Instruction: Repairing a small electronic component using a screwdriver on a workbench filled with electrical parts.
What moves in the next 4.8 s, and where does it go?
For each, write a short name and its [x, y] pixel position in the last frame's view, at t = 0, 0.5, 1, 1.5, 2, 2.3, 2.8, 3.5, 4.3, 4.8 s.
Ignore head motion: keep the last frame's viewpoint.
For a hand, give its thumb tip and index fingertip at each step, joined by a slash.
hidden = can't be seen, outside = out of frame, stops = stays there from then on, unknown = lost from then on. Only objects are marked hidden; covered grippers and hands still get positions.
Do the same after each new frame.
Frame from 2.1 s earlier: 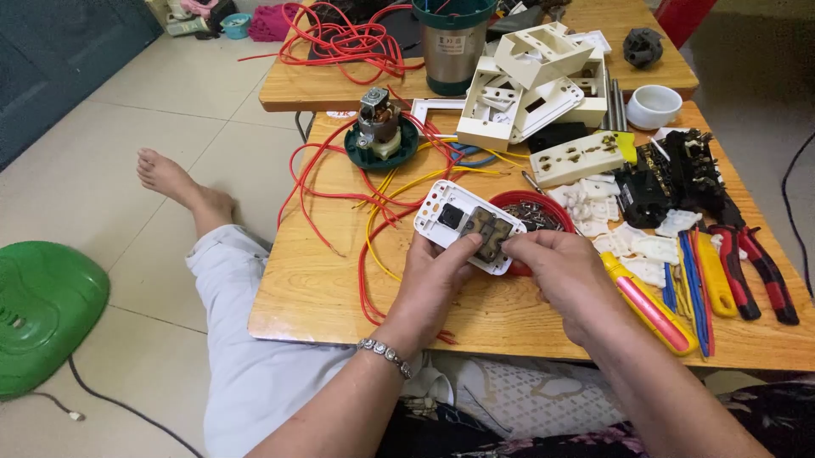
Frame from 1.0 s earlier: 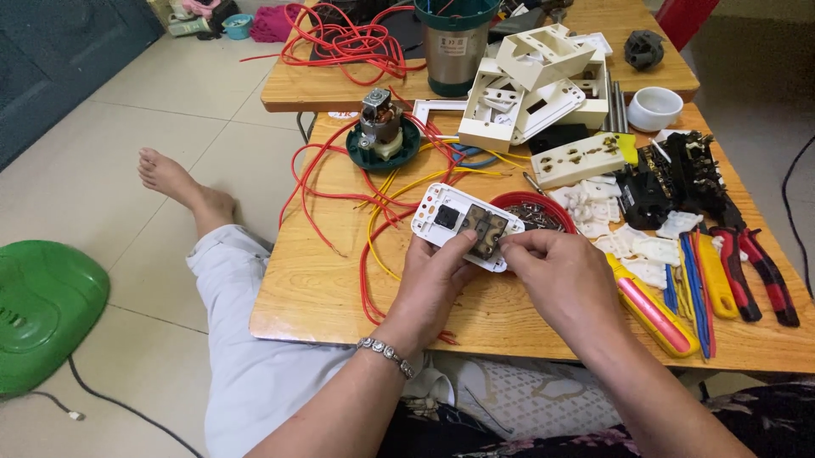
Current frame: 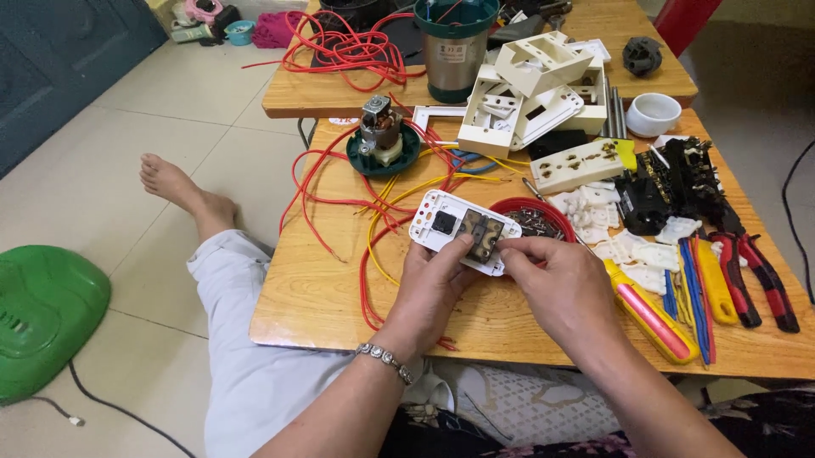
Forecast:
white wall socket with dark terminal block: [465, 233] [459, 216] [485, 217] [491, 246] [486, 260] [486, 261] [475, 266] stops
left hand: [476, 237]/[455, 216] [466, 218]/[450, 216] [483, 211]/[481, 220] [454, 218]/[481, 227] [489, 252]/[486, 232] [495, 258]/[481, 232] [477, 249]/[476, 242] stops
right hand: [511, 261]/[504, 254] [494, 242]/[530, 229] [513, 224]/[523, 216] [521, 239]/[521, 209] [499, 250]/[504, 213] [496, 256]/[501, 225] [535, 242]/[535, 229] [535, 272]/[541, 276] [549, 257]/[554, 259] [543, 263]/[556, 263]

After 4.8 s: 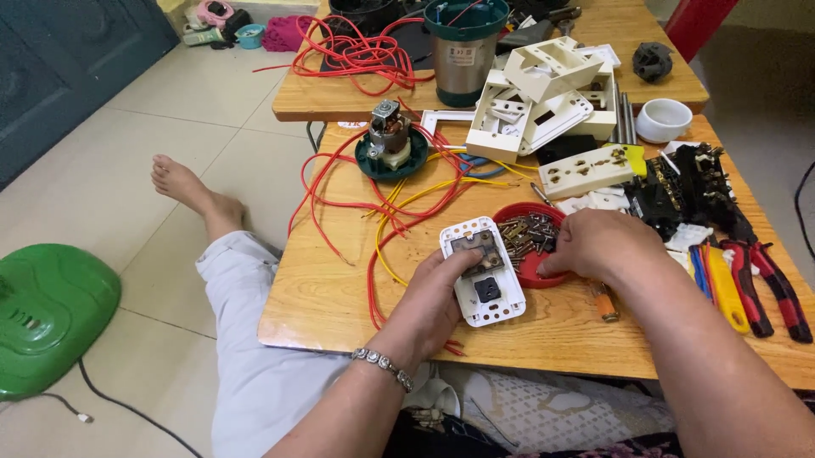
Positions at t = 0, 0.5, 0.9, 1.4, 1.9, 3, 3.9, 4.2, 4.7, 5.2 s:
right hand: [551, 268]/[564, 268] [548, 273]/[564, 269] [564, 248]/[584, 258] [571, 253]/[570, 262] [557, 269]/[563, 279] [572, 250]/[574, 256] [574, 252]/[565, 262] [570, 255]/[557, 259] [573, 253]/[554, 254] [566, 255]/[543, 251]

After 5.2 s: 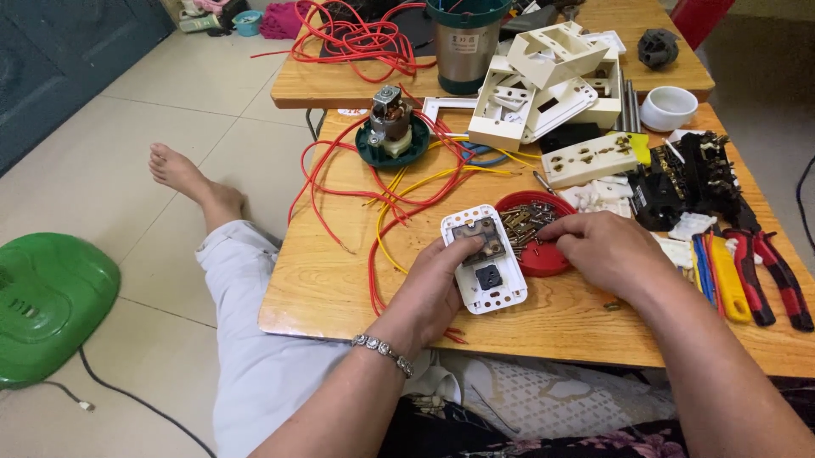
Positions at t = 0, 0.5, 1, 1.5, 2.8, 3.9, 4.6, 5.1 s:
right hand: [570, 243]/[545, 240] [563, 247]/[539, 245] [588, 239]/[572, 233] [567, 241]/[558, 235] [513, 244]/[517, 244] [511, 242]/[514, 249] [513, 238]/[510, 249] [516, 231]/[513, 248]

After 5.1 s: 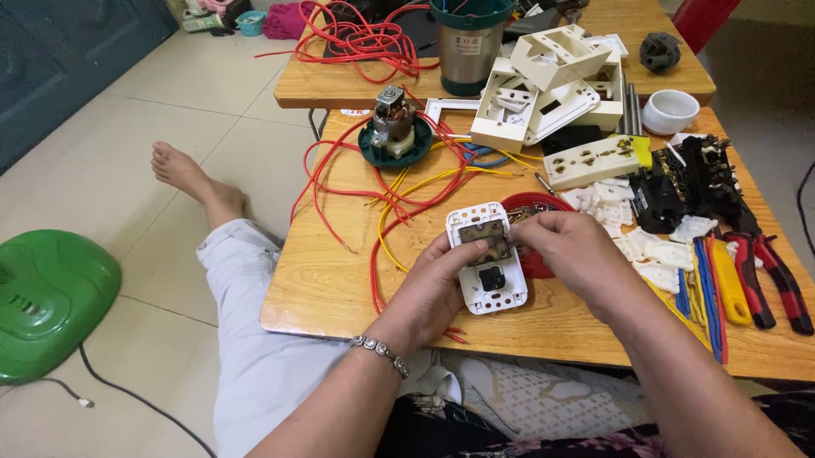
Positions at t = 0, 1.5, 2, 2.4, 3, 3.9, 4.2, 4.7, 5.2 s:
left hand: [487, 246]/[484, 227] [468, 242]/[477, 234] [469, 242]/[477, 234] [470, 243]/[477, 233] [469, 241]/[475, 231] [477, 236]/[472, 230] [468, 242]/[475, 232] [470, 242]/[476, 231] [468, 243]/[468, 230]
right hand: [517, 234]/[514, 250] [581, 248]/[581, 255] [571, 255]/[576, 259] [562, 255]/[575, 263] [573, 256]/[577, 267] [561, 256]/[565, 262] [568, 258]/[578, 260] [559, 259]/[582, 264] [554, 228]/[547, 230]

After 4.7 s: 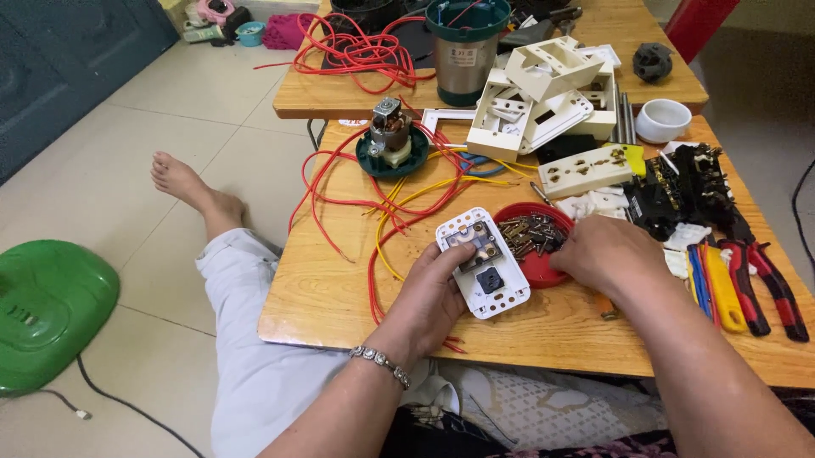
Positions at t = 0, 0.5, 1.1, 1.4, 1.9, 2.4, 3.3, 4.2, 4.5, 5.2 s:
white wall socket with dark terminal block: [483, 262] [482, 263] [482, 263] [482, 260] [477, 259] [478, 261] [481, 260] [488, 242] stops
small metal screw: hidden [539, 233] [517, 245] [505, 249] [482, 260] [478, 257] [526, 231] [506, 242] [502, 243] [506, 249]
left hand: [467, 250]/[473, 239] [465, 252]/[464, 238] [460, 248]/[464, 235] [470, 243]/[466, 233] [465, 240]/[464, 234] [463, 240]/[461, 235] [456, 234]/[459, 232] [491, 255]/[470, 237] [496, 259]/[473, 235] [498, 264]/[473, 231]
right hand: [555, 266]/[578, 271] [549, 236]/[542, 238] [532, 253]/[523, 244] [516, 258]/[512, 247] [492, 272]/[491, 259] [488, 267]/[484, 256] [534, 244]/[534, 234] [519, 254]/[508, 241] [515, 260]/[502, 243] [516, 262]/[508, 245]

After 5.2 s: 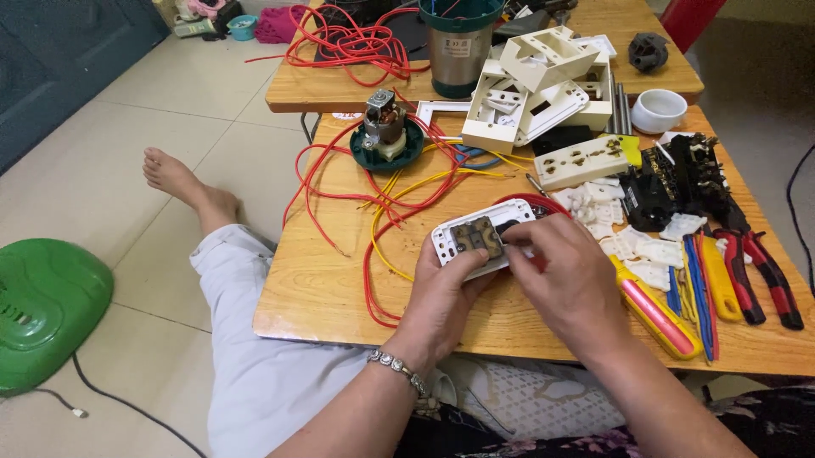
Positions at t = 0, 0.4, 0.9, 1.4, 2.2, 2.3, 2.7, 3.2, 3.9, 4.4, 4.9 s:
white wall socket with dark terminal block: [484, 238] [472, 214] [488, 221] [487, 217] [490, 217] [492, 220] [494, 222] [493, 223] [492, 223] [506, 224] [528, 226]
left hand: [493, 255]/[469, 222] [483, 238]/[459, 211] [489, 228]/[473, 214] [464, 223]/[457, 209] [463, 230]/[462, 204] [465, 231]/[463, 206] [462, 234]/[463, 212] [462, 234]/[463, 212] [462, 232]/[464, 208] [487, 238]/[490, 194] [505, 254]/[532, 204]
right hand: [512, 253]/[504, 237] [572, 207]/[567, 206] [559, 193]/[547, 212] [564, 201]/[551, 215] [554, 198]/[553, 213] [551, 200]/[558, 207] [550, 198]/[556, 200] [550, 203]/[555, 204] [552, 206]/[549, 211] [554, 223]/[547, 232] [558, 232]/[542, 226]

